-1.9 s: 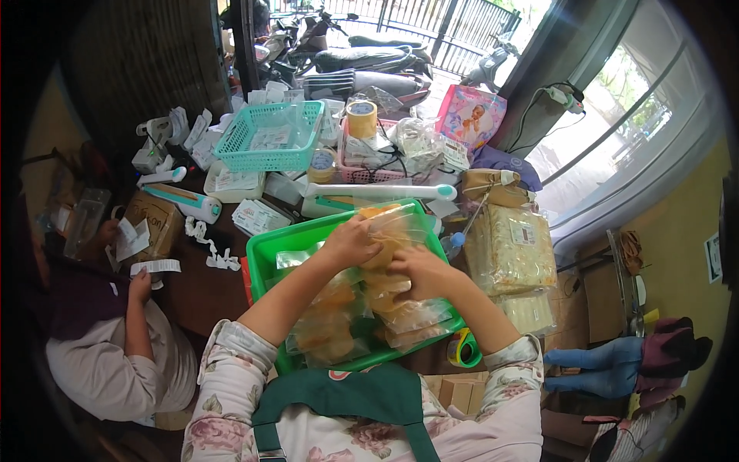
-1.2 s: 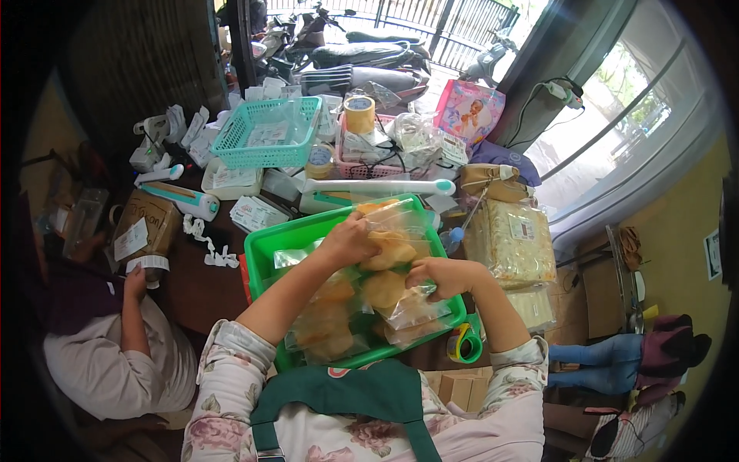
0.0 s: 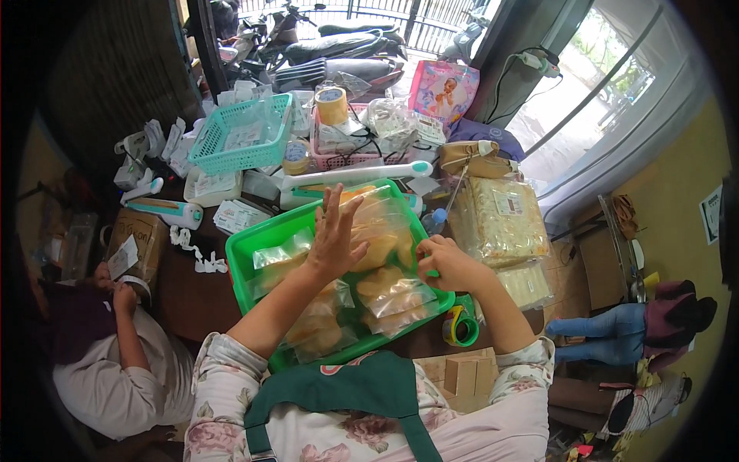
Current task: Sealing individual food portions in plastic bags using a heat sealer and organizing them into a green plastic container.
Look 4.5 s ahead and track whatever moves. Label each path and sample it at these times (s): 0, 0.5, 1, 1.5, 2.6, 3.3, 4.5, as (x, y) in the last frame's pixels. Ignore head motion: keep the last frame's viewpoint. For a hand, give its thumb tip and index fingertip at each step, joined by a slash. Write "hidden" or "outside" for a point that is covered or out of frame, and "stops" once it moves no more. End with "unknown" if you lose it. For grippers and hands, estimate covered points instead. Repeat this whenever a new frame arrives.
green plastic container: (337, 277) (337, 277) (337, 277) (337, 277) (337, 277) (341, 277) (251, 350)
clear bag with flatbread: hidden hidden hidden (391, 312) (438, 249) (453, 252) (383, 292)
left hand: (369, 243)/(363, 202) (372, 256)/(373, 244) (395, 306)/(387, 295) (377, 279)/(385, 269) (378, 297)/(373, 279) (269, 319)/(265, 308) (228, 432)/(222, 424)
right hand: (430, 284)/(423, 276) (429, 280)/(427, 263) (413, 269)/(415, 266) (429, 296)/(428, 285) (458, 232)/(457, 234) (514, 230)/(511, 229) (438, 263)/(436, 261)

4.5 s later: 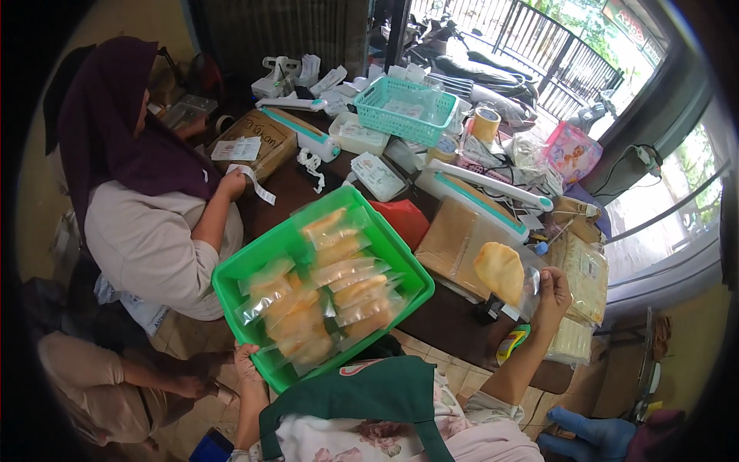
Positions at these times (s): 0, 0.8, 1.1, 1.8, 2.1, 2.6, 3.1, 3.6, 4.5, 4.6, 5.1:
green plastic container: (321, 289) (331, 263) (334, 257) (333, 243) stops
clear bag with flatbread: (503, 274) (506, 293) (497, 298) (476, 279) (483, 262) (478, 248) (469, 234) (476, 235) (481, 226) stops
left hand: (251, 349)/(250, 338) (288, 315)/(286, 311) (283, 306)/(290, 313) (439, 286)/(434, 262) (481, 250)/(479, 252) (475, 221)/(472, 225) (460, 205)/(452, 199) (487, 238)/(481, 214) (487, 233)/(477, 208) (488, 233)/(479, 209) (487, 249)/(484, 212)
right hand: (547, 271)/(544, 270) (545, 289)/(542, 288) (529, 295)/(527, 292) (487, 267)/(485, 262) (499, 235)/(510, 219) (498, 232)/(495, 233) (488, 223)/(498, 225) (491, 221)/(500, 224) (535, 196)/(537, 200) (534, 195)/(537, 199) (522, 207)/(525, 212)

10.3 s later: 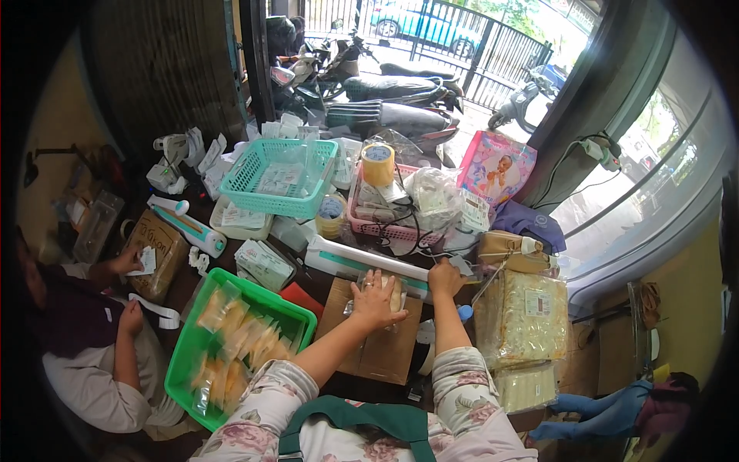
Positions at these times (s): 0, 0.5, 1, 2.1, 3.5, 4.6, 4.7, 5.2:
green plastic container: (237, 346) (237, 346) (237, 346) (245, 354) outside outside outside outside
clear bag with flatbread: hidden (386, 300) (408, 314) (215, 322) outside hidden outside outside
white and teal heat sealer: (373, 264) (376, 264) (387, 255) (467, 237) stops
right hand: (439, 265)/(441, 266) (441, 265)/(444, 265) (425, 269)/(435, 245) (213, 347)/(200, 345) unknown

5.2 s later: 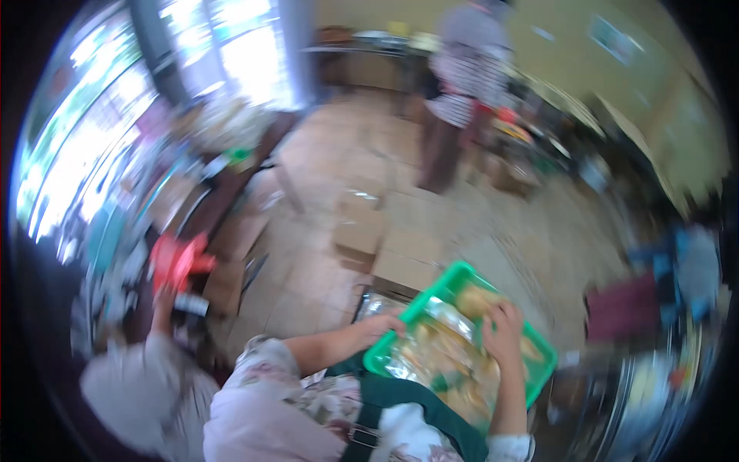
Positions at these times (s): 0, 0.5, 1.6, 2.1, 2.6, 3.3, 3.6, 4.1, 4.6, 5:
green plastic container: (460, 352) (440, 339) (324, 295) (348, 297) (358, 303) (435, 355) (475, 379) (506, 400) (513, 425) (527, 419)
clear bag with flatbread: (478, 304) (417, 305) (263, 263) (291, 253) (317, 252) (450, 307) (503, 342) (568, 376) (580, 412) (594, 398)
red plastic bag: (179, 260) (179, 260) (179, 260) (258, 242) (257, 248) (369, 296) (412, 308) (443, 312) (486, 317) (489, 324)
left hand: (400, 335)/(417, 319) (393, 350)/(392, 335) (224, 294)/(238, 282) (178, 261)/(219, 233) (222, 239)/(225, 232) (382, 307)/(392, 303) (429, 350)/(448, 328) (468, 363)/(485, 345) (495, 371)/(516, 360) (502, 368)/(523, 358)
right hand: (486, 321)/(490, 313) (440, 324)/(436, 303) (308, 253)/(300, 242) (335, 254)/(329, 240) (352, 253)/(351, 237) (454, 310)/(461, 292) (493, 341)/(502, 318) (510, 374)/(519, 362) (511, 388)/(517, 381) (524, 391)/(529, 391)

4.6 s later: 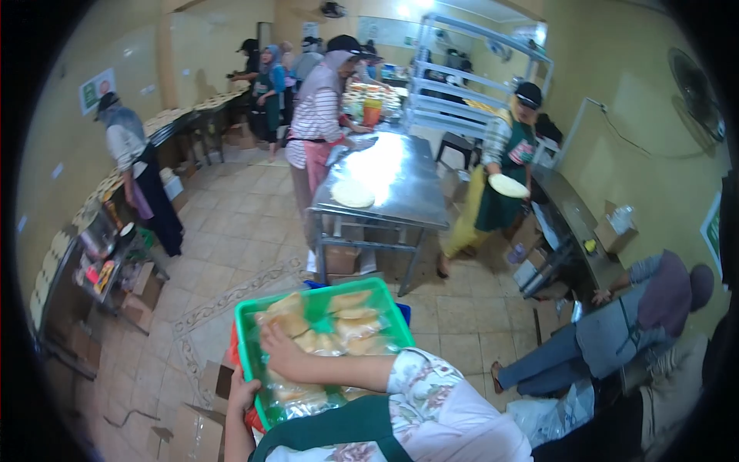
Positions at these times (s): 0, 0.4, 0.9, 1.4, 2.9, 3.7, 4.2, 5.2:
green plastic container: (326, 352) (314, 343) (308, 343) (310, 344) (204, 324) (180, 311) (182, 297) (170, 293)
clear bag with flatbread: (284, 314) (259, 311) stops
red plastic bag: (237, 364) (235, 364) (235, 371) (237, 375) (158, 360) (145, 364) (149, 357) (143, 357)
left hand: (259, 385)/(253, 361) (255, 380)/(248, 356) (256, 385)/(245, 360) (259, 390)/(247, 366) (170, 366)/(161, 348) (155, 359)/(145, 349) (162, 341)/(151, 344) (156, 338)/(144, 341)
right hand: (278, 367)/(274, 358) (278, 357)/(280, 350) (263, 342)/(259, 334) (261, 343)/(257, 335) (192, 338)/(174, 323) (167, 319)/(153, 315) (171, 293)/(159, 294) (159, 294)/(152, 298)

